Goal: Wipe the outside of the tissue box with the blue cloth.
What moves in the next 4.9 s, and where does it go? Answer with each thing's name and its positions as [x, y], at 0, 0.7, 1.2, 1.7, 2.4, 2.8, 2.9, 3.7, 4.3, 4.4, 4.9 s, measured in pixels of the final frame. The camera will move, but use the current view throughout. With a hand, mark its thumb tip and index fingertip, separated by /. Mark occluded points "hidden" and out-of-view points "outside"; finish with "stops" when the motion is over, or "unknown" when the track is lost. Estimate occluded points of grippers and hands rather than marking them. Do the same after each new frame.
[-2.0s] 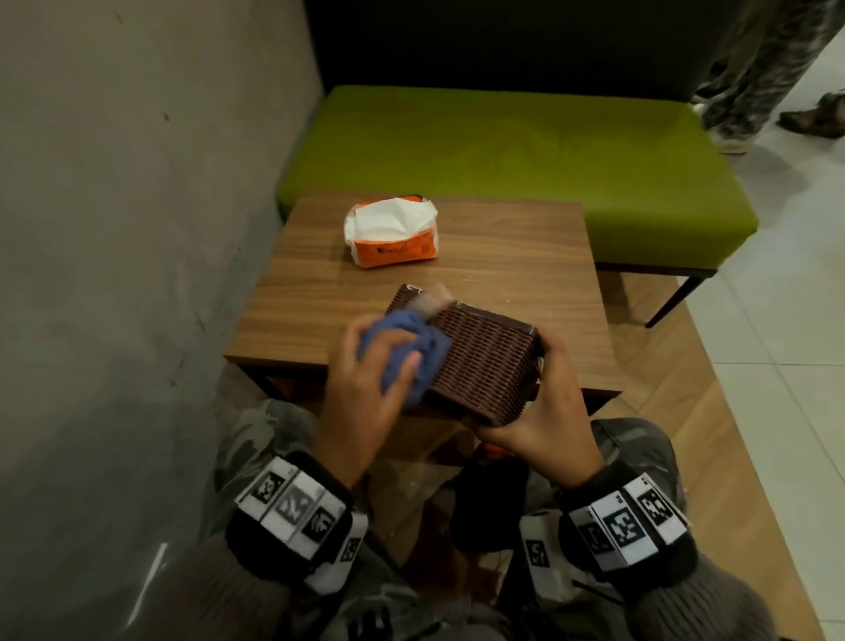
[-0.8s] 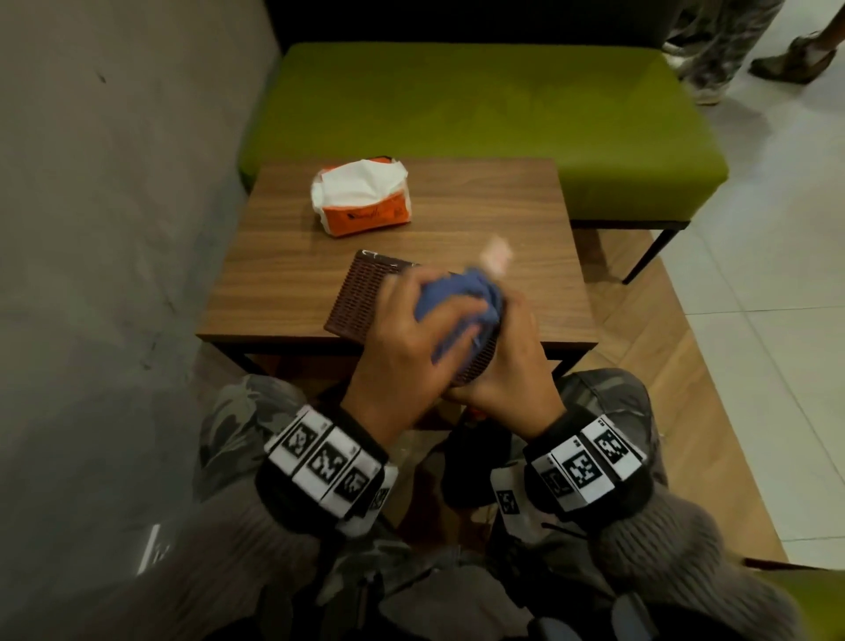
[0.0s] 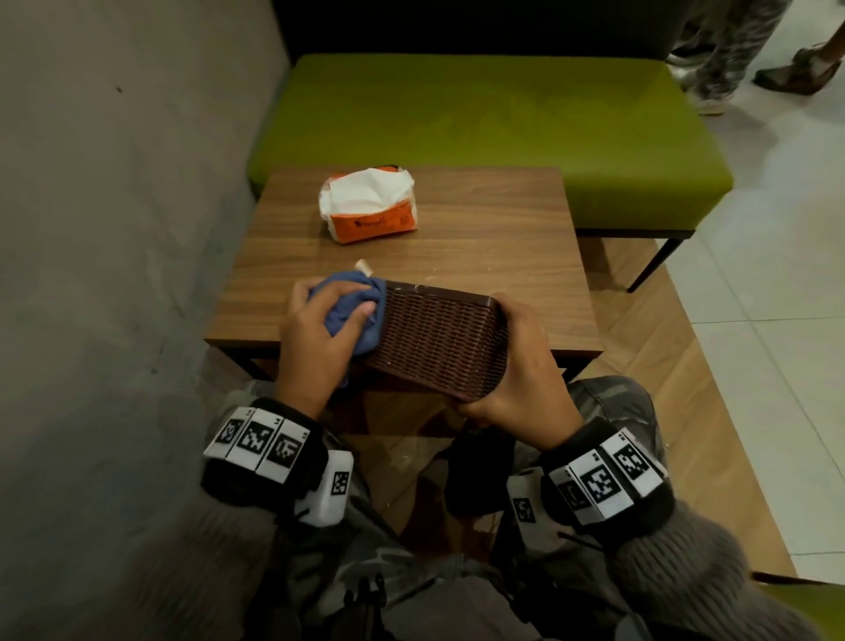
brown woven tissue box: [433, 338] [439, 346] [441, 351] [436, 356] [463, 324] [454, 328] [454, 331] [450, 322] [400, 315] [405, 308] [444, 344]
blue cloth: [351, 309] [403, 289] [391, 294] [357, 283] [335, 392] [343, 396] [340, 396] [365, 284] [452, 305] [465, 339] [412, 274]
left hand: [369, 303]/[364, 288] [418, 289]/[421, 270] [401, 297]/[410, 281] [368, 277]/[367, 264] [363, 387]/[353, 287] [388, 380]/[390, 270] [390, 380]/[391, 268] [354, 228]/[333, 196] [466, 332]/[478, 292] [472, 374]/[486, 338] [428, 281]/[431, 255]
right hand: [446, 389]/[482, 295] [439, 387]/[480, 297] [447, 393]/[486, 310] [454, 397]/[489, 319] [484, 391]/[533, 293] [487, 398]/[518, 288] [481, 400]/[520, 290] [440, 373]/[492, 286] [422, 377]/[473, 293] [429, 370]/[481, 292] [422, 389]/[475, 300]

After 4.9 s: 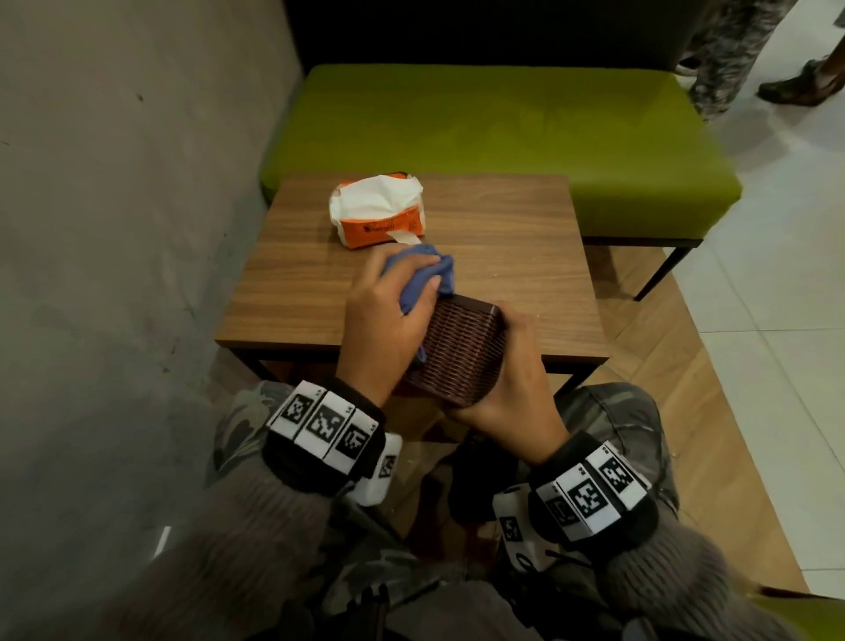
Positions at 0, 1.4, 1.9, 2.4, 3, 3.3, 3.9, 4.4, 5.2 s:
brown woven tissue box: [452, 346] [463, 352] [462, 364] [466, 308] [441, 328] [439, 335] [460, 352] [452, 338] [458, 315]
blue cloth: [421, 278] [437, 291] [442, 307] [349, 358] [357, 382] [401, 356] [440, 294] [388, 292] [353, 394]
left hand: [436, 284]/[440, 259] [453, 299]/[457, 283] [460, 319]/[462, 303] [392, 344]/[388, 299] [406, 387]/[409, 268] [422, 385]/[446, 275] [453, 302]/[443, 272] [398, 283]/[388, 271] [384, 311]/[402, 336]
right hand: [430, 390]/[482, 304] [443, 384]/[491, 306] [424, 393]/[468, 309] [467, 368]/[525, 271] [468, 403]/[536, 271] [427, 380]/[483, 287] [439, 377]/[496, 289] [448, 387]/[503, 303] [491, 378]/[506, 317]

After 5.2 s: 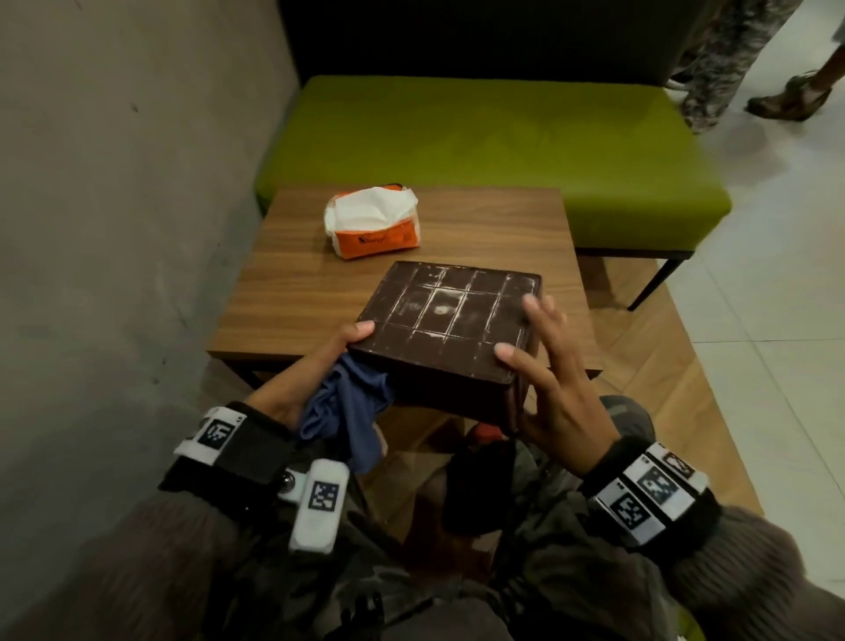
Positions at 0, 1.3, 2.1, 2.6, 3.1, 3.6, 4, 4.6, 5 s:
brown woven tissue box: [452, 330] [478, 319] [484, 323] [487, 331] [493, 328] [500, 328] [504, 343] [507, 352] [490, 355]
blue cloth: [346, 410] [373, 339] [430, 380] [407, 357] [446, 384] [462, 398] [437, 380] [415, 373] [409, 353]
left hand: [377, 326]/[396, 351] [390, 331]/[348, 293] [431, 413]/[445, 371] [414, 383]/[420, 349] [444, 425]/[460, 382] [458, 438]/[476, 400] [435, 412]/[449, 372] [421, 387]/[430, 360] [416, 380]/[425, 339]
right hand: [485, 393]/[499, 333] [502, 337]/[520, 322] [509, 328]/[534, 316] [512, 337]/[534, 324] [518, 336]/[543, 332] [531, 335]/[542, 333] [534, 345]/[544, 329] [545, 349]/[547, 329] [527, 352]/[531, 329]

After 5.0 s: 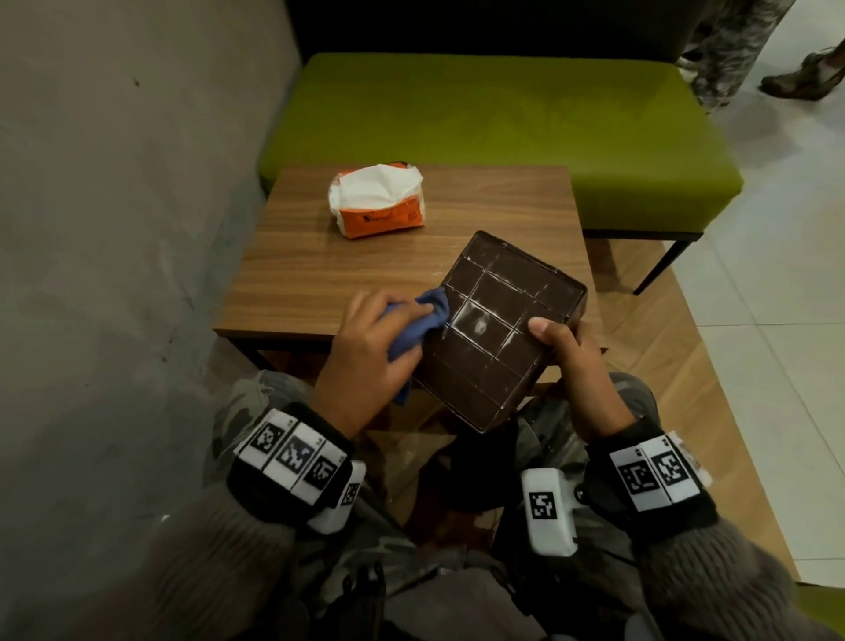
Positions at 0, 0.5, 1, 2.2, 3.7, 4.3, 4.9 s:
brown woven tissue box: [496, 328] [503, 338] [499, 328] [490, 339] [498, 336] [436, 272] [489, 299]
blue cloth: [416, 325] [427, 359] [418, 326] [436, 356] [354, 418] [413, 417] [398, 311]
left hand: [423, 352]/[431, 312] [425, 373]/[436, 349] [422, 340]/[429, 313] [438, 376]/[445, 343] [399, 334]/[413, 326] [432, 343]/[441, 340] [421, 303]/[388, 247]
right hand: [534, 323]/[538, 303] [542, 323]/[538, 310] [537, 322]/[540, 302] [524, 328]/[533, 316] [550, 312]/[515, 309] [491, 348]/[477, 318] [522, 316]/[528, 318]

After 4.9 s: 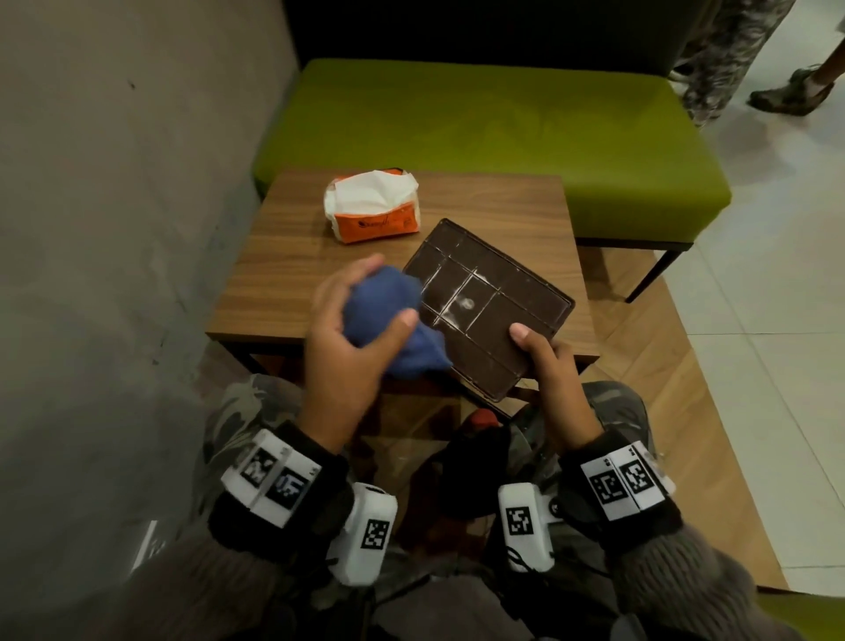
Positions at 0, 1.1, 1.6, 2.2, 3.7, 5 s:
brown woven tissue box: [482, 307] [469, 313] [475, 319] [473, 322] [485, 319] [476, 293]
blue cloth: [391, 319] [445, 362] [444, 382] [427, 372] [411, 359] [423, 432]
left hand: [413, 311]/[382, 255] [456, 391]/[464, 337] [456, 408]/[468, 355] [441, 401]/[448, 354] [431, 378]/[428, 327] [450, 366]/[460, 385]
right hand: [514, 325]/[520, 326] [488, 332]/[531, 308] [492, 333]/[540, 308] [496, 336]/[538, 312] [534, 334]/[537, 320] [489, 343]/[505, 315]

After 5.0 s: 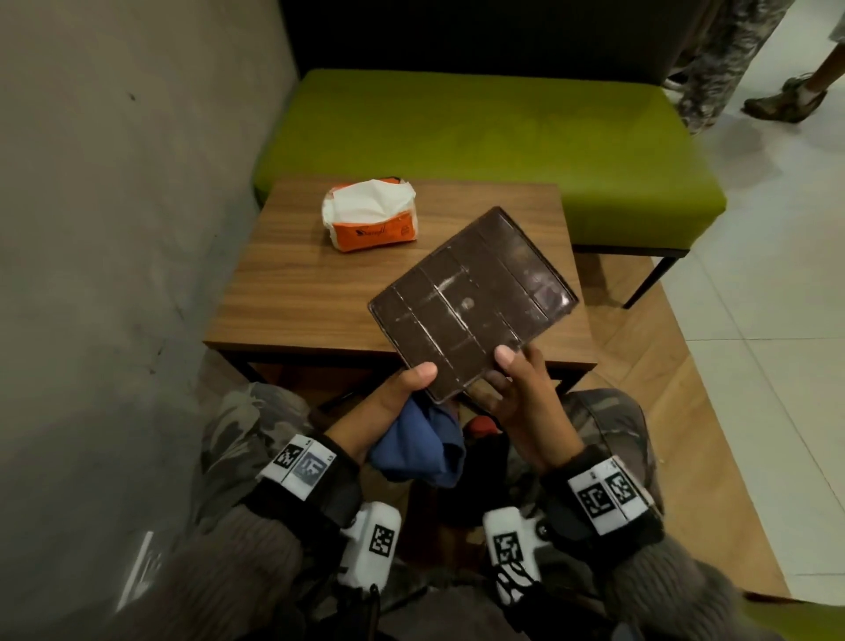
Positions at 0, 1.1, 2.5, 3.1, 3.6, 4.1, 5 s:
brown woven tissue box: [473, 303] [475, 318] [481, 316] [483, 314] [481, 326] [467, 322] [465, 334]
blue cloth: [420, 441] [409, 362] [404, 363] [418, 378] [399, 369] [370, 341] [394, 357]
left hand: [447, 376]/[457, 394] [424, 391]/[428, 353] [422, 386]/[427, 359] [433, 409]/[441, 367] [411, 384]/[417, 353] [389, 308]/[365, 294] [412, 363]/[412, 335]
right hand: [486, 353]/[502, 323] [490, 346]/[516, 322] [493, 342]/[528, 311] [496, 335]/[531, 313] [503, 343]/[520, 319] [483, 343]/[511, 314] [477, 356]/[510, 325]

